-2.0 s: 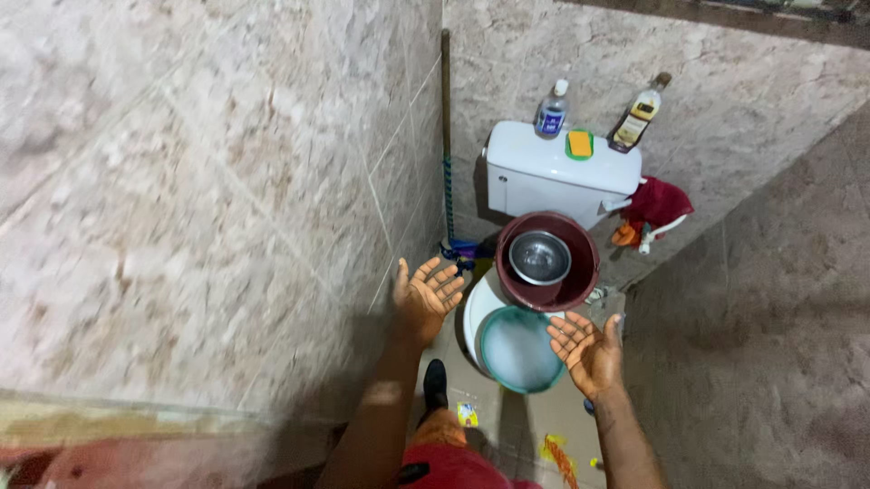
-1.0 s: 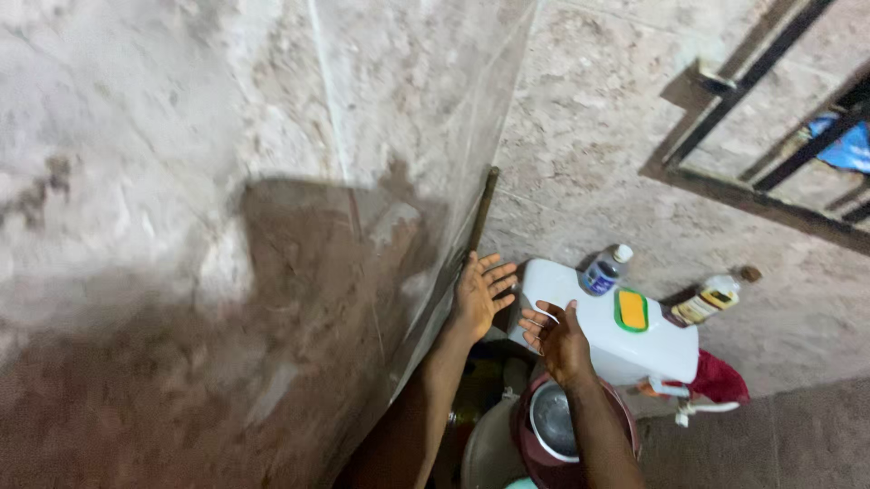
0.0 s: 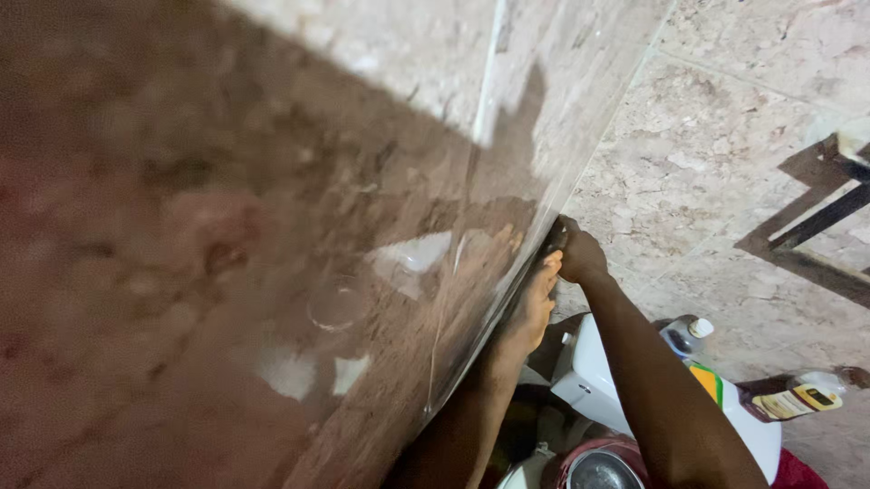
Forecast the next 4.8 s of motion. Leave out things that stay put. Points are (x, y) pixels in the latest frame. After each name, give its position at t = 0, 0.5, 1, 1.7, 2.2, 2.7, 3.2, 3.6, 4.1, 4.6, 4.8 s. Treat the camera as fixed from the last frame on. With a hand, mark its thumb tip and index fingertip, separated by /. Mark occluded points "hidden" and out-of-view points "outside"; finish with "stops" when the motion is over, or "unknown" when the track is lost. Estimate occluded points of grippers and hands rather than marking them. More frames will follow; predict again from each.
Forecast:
long-handled broom with blue-purple bristles: (551, 242) (559, 259) (549, 296) (553, 330) (546, 358) (547, 426) outside outside outside outside outside
left hand: (549, 263)/(559, 253) (534, 270)/(550, 267) (520, 291)/(537, 296) (512, 323)/(537, 323) (492, 366)/(520, 363) (496, 453)/(520, 446) outside outside outside outside outside
right hand: (549, 257)/(563, 218) (558, 254)/(572, 248) (557, 292)/(559, 287) (631, 333)/(624, 329) (657, 410)/(647, 394) outside outside outside outside outside outside

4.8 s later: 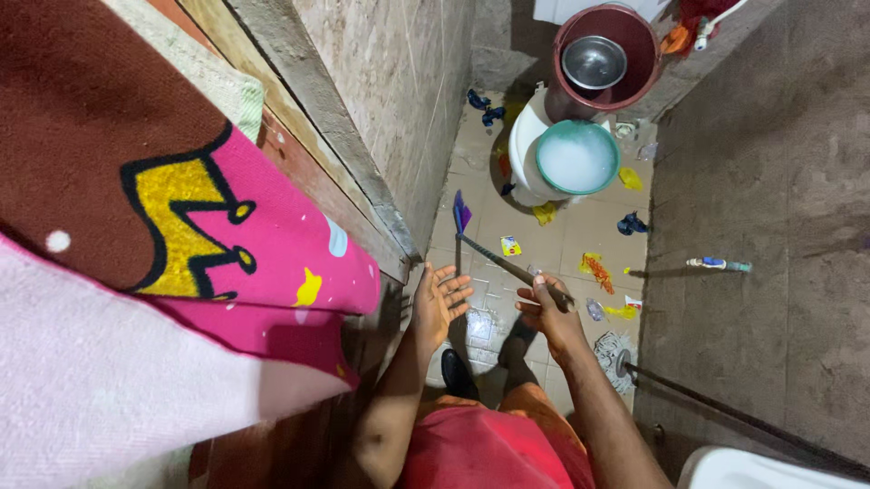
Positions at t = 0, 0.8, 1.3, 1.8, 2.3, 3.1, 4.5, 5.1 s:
long-handled broom with blue-purple bristles: (500, 262) (512, 262) (515, 267) (536, 280) (497, 298) (487, 310) (485, 309) (498, 316)
left hand: (427, 266)/(455, 268) (444, 265)/(471, 264) (449, 272)/(476, 262) (468, 274)/(494, 266) (443, 262)/(474, 264) (404, 294)/(448, 302) (383, 295)/(423, 300) (409, 278)/(446, 284)
right hand: (539, 279)/(535, 277) (542, 282)/(546, 271) (526, 257)/(539, 264) (566, 271)/(542, 273) (508, 291)/(496, 290) (497, 340)/(492, 343) (498, 355)/(500, 350) (511, 357)/(505, 345)

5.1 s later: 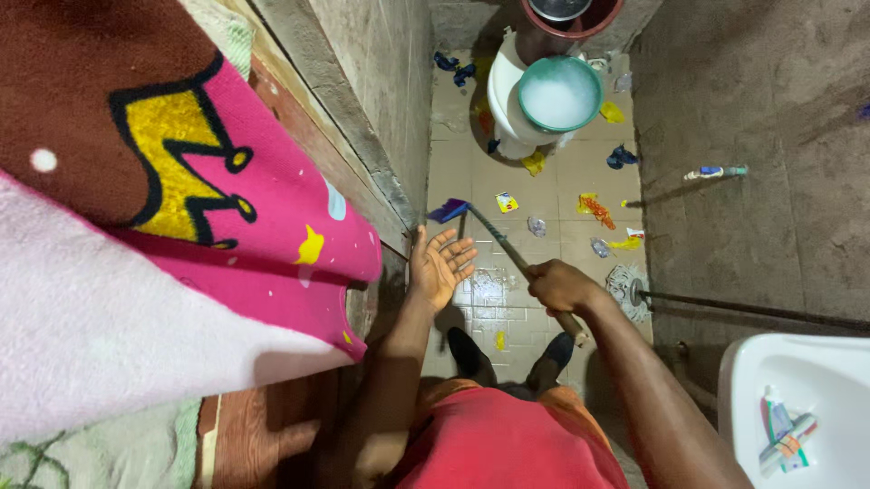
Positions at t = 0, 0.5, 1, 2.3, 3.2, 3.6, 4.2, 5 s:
long-handled broom with blue-purple bristles: (511, 253) (557, 257) (555, 255) (508, 270) (509, 247) (498, 284) (584, 249) (601, 277)
left hand: (418, 228)/(455, 231) (458, 223)/(482, 224) (590, 296)/(589, 270) (560, 275)/(552, 272) (553, 262)/(542, 255) (542, 276)/(539, 283) (622, 255)/(612, 247) (634, 268)/(624, 269)
right hand: (531, 289)/(523, 280) (589, 290)/(585, 293) (640, 330)/(575, 288) (557, 268)/(562, 285) (541, 271)/(555, 286) (558, 270)/(562, 293) (645, 254)/(652, 272) (683, 253)/(677, 276)

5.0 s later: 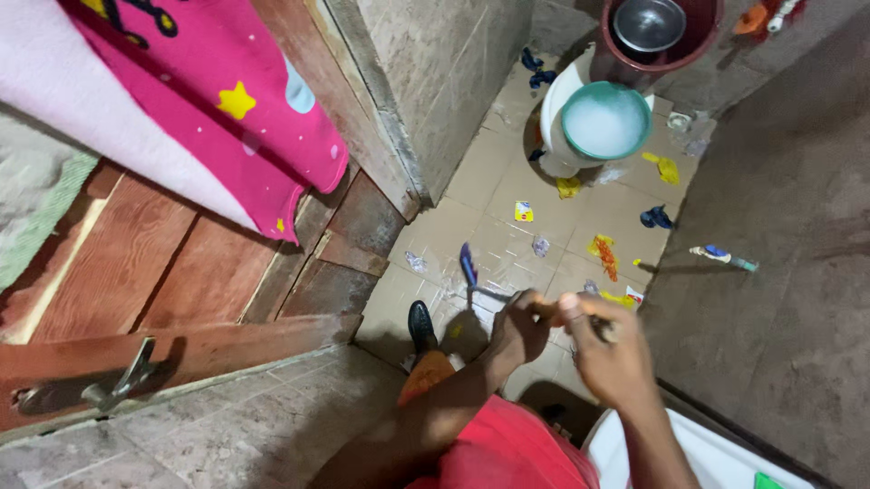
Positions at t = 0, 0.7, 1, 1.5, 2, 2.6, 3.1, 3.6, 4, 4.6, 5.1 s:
long-handled broom with blue-purple bristles: (503, 299) (545, 234) (515, 236) (473, 213) (467, 170) (456, 205) (486, 247) (590, 240) (582, 278) (543, 314) (555, 323)
yellow and white printed sachet: (523, 212) (523, 212) (523, 212) (441, 206) (422, 179) (422, 179) (439, 243) (444, 260) stops
crumpled clear wrapper: (541, 247) (541, 247) (541, 247) (541, 247) (541, 247) (541, 247) (541, 247) (541, 247) (541, 247) (498, 257) (453, 248)
left hand: (551, 312)/(543, 309) (579, 289)/(578, 265) (546, 301)/(541, 288) (527, 259)/(530, 255) (497, 225)/(496, 214) (507, 246)/(510, 244) (558, 269)/(559, 262) (632, 294)/(628, 285) (616, 319)/(618, 304) (595, 345)/(592, 340) (615, 354)/(616, 341)
right hand: (563, 298)/(557, 323) (548, 266)/(553, 275) (509, 276)/(516, 285) (525, 226)/(517, 239) (441, 189)/(447, 190) (469, 208)/(481, 227) (560, 232)/(546, 248) (626, 272)/(621, 281) (616, 297)/(608, 308) (590, 334)/(590, 351) (649, 351)/(632, 361)

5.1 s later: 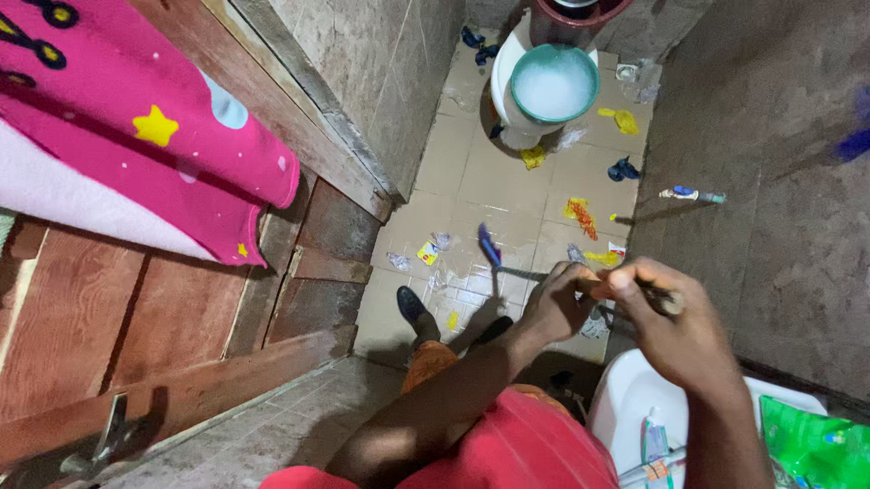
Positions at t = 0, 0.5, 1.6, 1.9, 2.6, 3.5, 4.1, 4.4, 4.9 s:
long-handled broom with blue-purple bristles: (530, 276) (492, 243) (506, 161) (495, 158) (551, 104) (521, 143) (541, 115) (546, 142) (551, 186)
crumpled yellow wrapper: (533, 158) (533, 158) (533, 158) (533, 158) (533, 158) (533, 158) (511, 147) (509, 153) (505, 191)
left hand: (594, 291)/(593, 279) (534, 264)/(531, 257) (557, 190)/(556, 189) (540, 195)/(538, 195) (589, 173)/(593, 164) (567, 191)/(564, 182) (573, 173)/(578, 164) (581, 195)/(579, 187) (606, 212)/(601, 210)
right hand: (614, 279)/(603, 292) (521, 266)/(523, 274) (527, 155)/(529, 167) (515, 151)/(522, 169) (562, 92)/(570, 117) (562, 113)/(564, 142) (551, 109)/(558, 123) (564, 143)/(573, 161) (607, 167)/(604, 184)

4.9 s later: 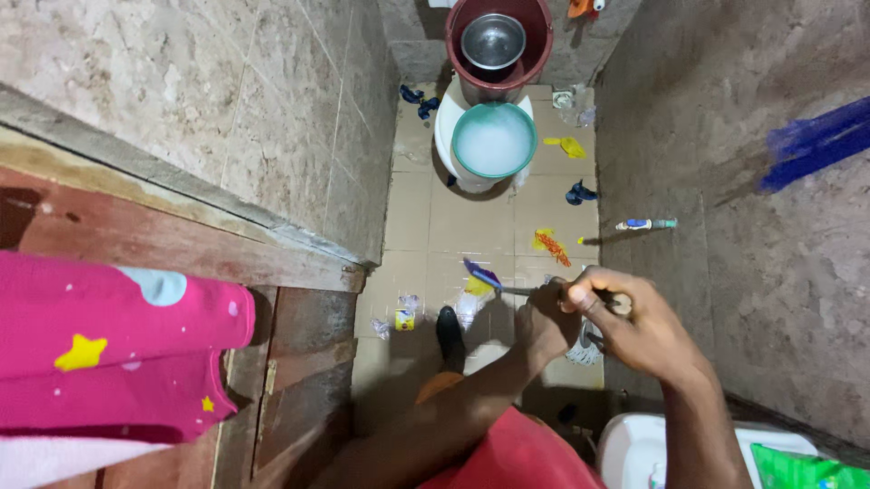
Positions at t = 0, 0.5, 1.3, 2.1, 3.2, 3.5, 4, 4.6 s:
long-handled broom with blue-purple bristles: (521, 291) (534, 266) (538, 391) (459, 335) (414, 215) (408, 212) (398, 226) (424, 204)
crumpled yellow wrapper: (477, 285) (491, 298) (482, 354) (462, 330) stops
left hand: (579, 298)/(574, 293) (567, 303)/(564, 285) (596, 388)/(590, 375) (509, 333)/(503, 320) (323, 190)/(357, 185) (299, 203)/(336, 198) (322, 207)/(360, 206) (296, 225)/(337, 217)
right hand: (572, 294)/(572, 304) (543, 312)/(546, 311) (618, 416)/(621, 425) (493, 348)/(496, 356) (424, 221)/(433, 219) (411, 213)/(421, 211) (424, 227)/(431, 218) (433, 204)/(445, 209)

